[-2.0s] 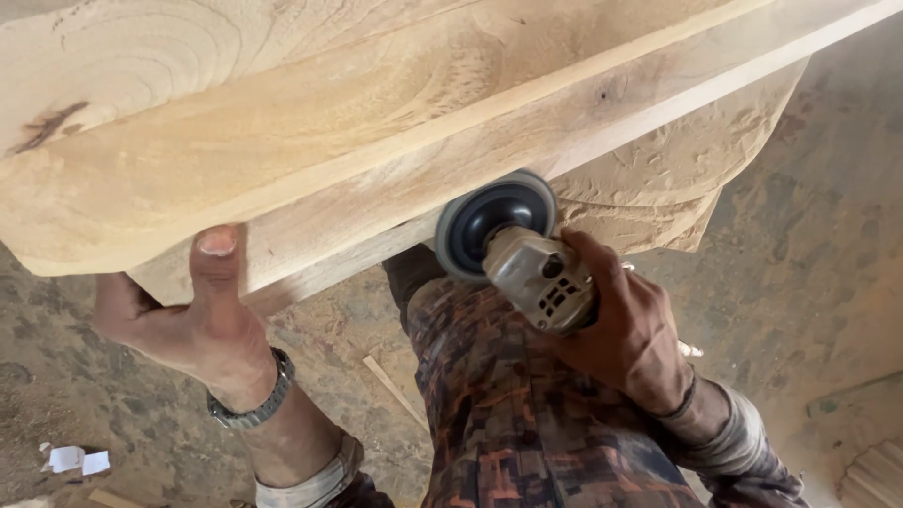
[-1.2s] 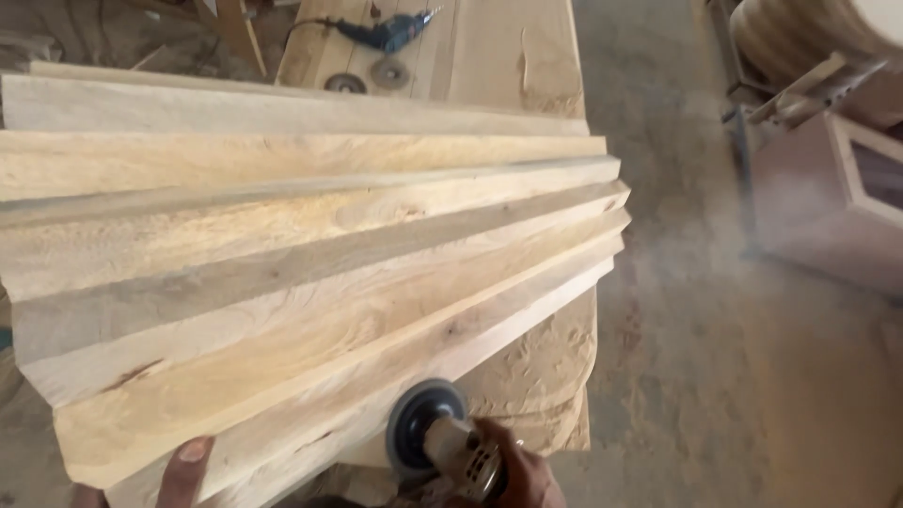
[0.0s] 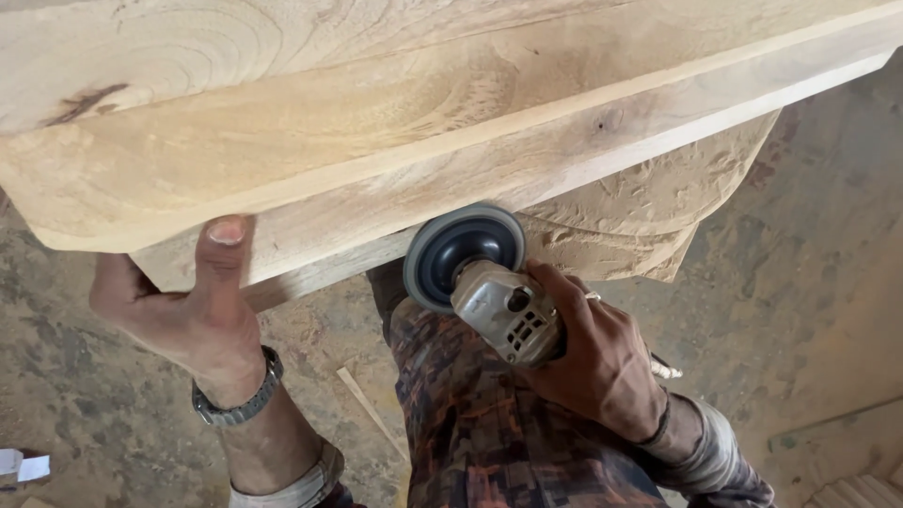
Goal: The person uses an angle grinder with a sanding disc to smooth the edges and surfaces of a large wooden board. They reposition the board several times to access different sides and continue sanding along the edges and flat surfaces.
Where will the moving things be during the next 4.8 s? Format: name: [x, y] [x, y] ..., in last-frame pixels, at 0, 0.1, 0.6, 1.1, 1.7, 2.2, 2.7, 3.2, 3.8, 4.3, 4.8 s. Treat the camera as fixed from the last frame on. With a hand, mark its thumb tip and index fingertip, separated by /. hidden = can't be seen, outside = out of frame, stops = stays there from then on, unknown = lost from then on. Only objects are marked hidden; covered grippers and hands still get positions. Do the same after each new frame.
angle grinder with sanding disc: [499, 303] [498, 302] [521, 291] [545, 286] [583, 287] [517, 290] [593, 275] [550, 288] [515, 297] [460, 319] [511, 306]
large fluted wooden piece: [395, 120] [398, 126] [398, 133] [394, 143] [397, 142] [385, 135] [395, 142] [399, 138] [399, 142] [396, 141] [392, 151]
left hand: [225, 223]/[172, 198] [227, 229]/[177, 207] [219, 241]/[172, 214] [191, 254]/[105, 237] [196, 241]/[149, 212] [186, 246]/[92, 240] [204, 250]/[131, 218] [218, 238]/[165, 206] [213, 239]/[169, 218] [218, 248]/[150, 222] [218, 258]/[162, 229]
right hand: [505, 356]/[539, 261] [504, 356]/[538, 258] [510, 340]/[560, 251] [519, 339]/[583, 253] [551, 332]/[625, 260] [513, 340]/[561, 258] [554, 325]/[631, 246] [530, 336]/[592, 249] [512, 343]/[559, 259] [489, 373]/[502, 268] [512, 356]/[549, 265]

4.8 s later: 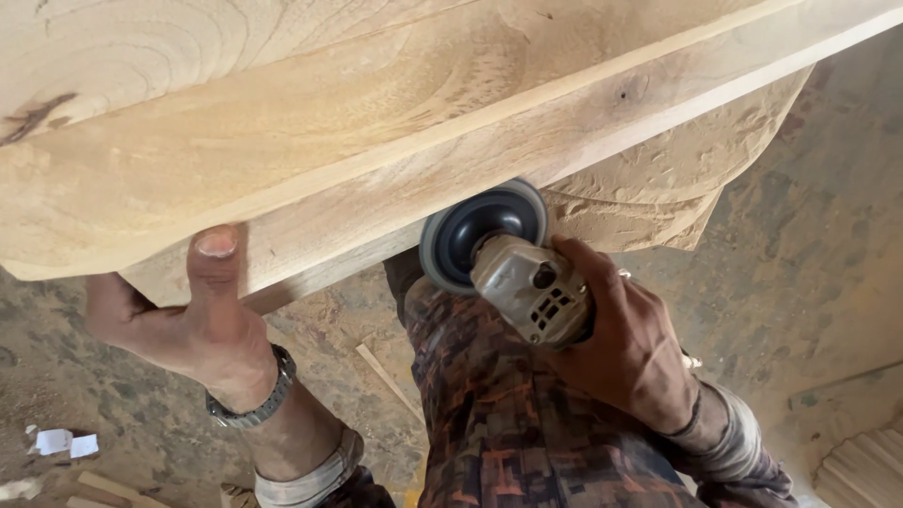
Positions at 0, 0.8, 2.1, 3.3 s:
angle grinder with sanding disc: [523, 284] [727, 270] [454, 254] [343, 237]
large fluted wooden piece: [395, 120] [414, 89] [187, 228] [236, 184]
left hand: [213, 238]/[152, 209] [124, 206]/[76, 234] outside outside
right hand: [525, 335]/[564, 240] [651, 310]/[756, 259] [472, 222]/[475, 305] [372, 209]/[314, 310]

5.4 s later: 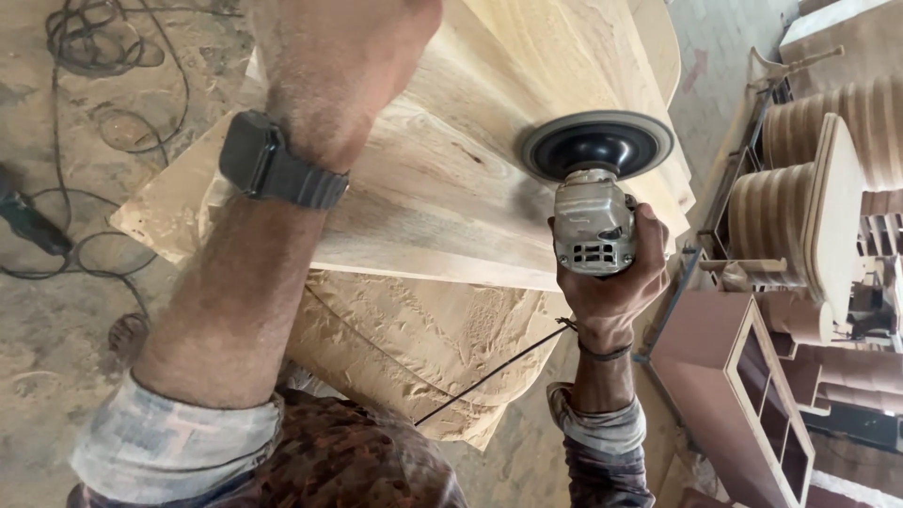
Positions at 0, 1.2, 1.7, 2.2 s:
angle grinder with sanding disc: [594, 212] [616, 242] [626, 395] [575, 426]
large fluted wooden piece: [480, 134] hidden [469, 195] [447, 205]
right hand: [551, 216]/[649, 207] [570, 250]/[659, 248] [579, 400]/[650, 398] [536, 449]/[599, 414]

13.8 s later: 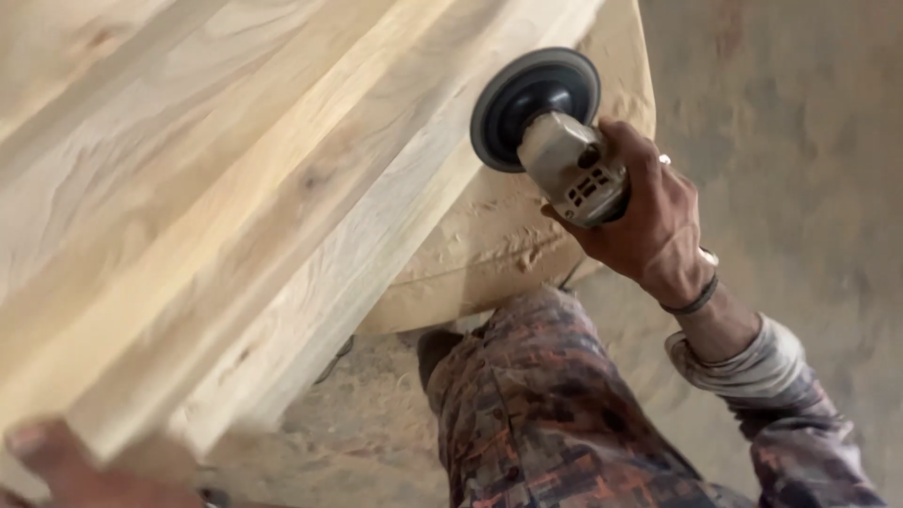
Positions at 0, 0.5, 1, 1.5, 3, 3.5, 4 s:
angle grinder with sanding disc: [564, 158] [484, 189] [492, 215] [517, 195] [586, 200] [602, 245] [602, 245]
large fluted wooden piece: [268, 190] [271, 198] [257, 234] [244, 254] hidden [220, 203] [220, 203]
left hand: [79, 468]/[48, 453] [91, 380]/[121, 389] [105, 364]/[126, 378] [79, 381]/[136, 420] unknown
right hand: [546, 213]/[606, 128] [481, 191]/[506, 167] [481, 208]/[502, 211] [494, 182]/[529, 190] [570, 236]/[618, 190] [599, 301]/[668, 252] [562, 415]/[607, 388]

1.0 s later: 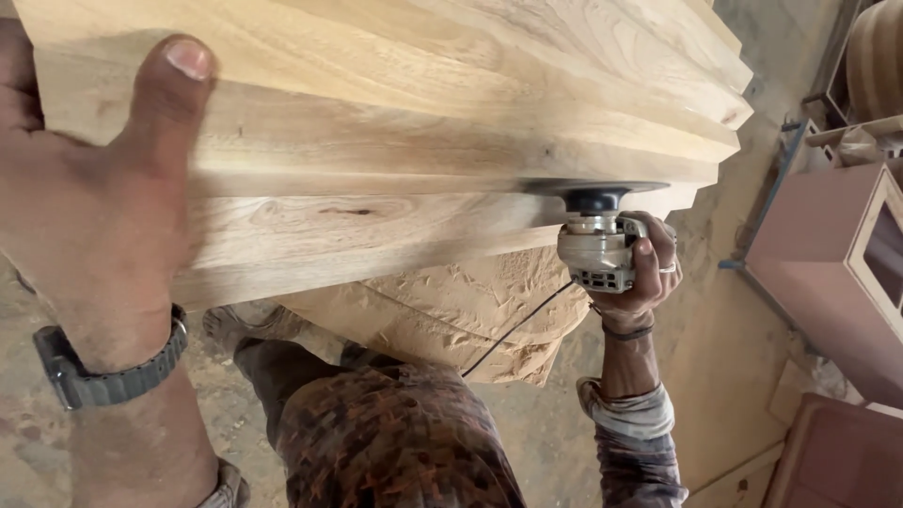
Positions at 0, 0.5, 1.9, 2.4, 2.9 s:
angle grinder with sanding disc: [598, 246] [612, 245] [556, 296] [555, 336] [555, 336]
large fluted wooden piece: [395, 134] [402, 139] hidden [357, 87] [357, 87]
left hand: [153, 130]/[129, 163] [150, 123]/[132, 212] unknown
right hand: [570, 239]/[645, 241] [577, 229]/[659, 239] [534, 317]/[581, 303] [544, 378]/[607, 364] [451, 475]/[506, 463]

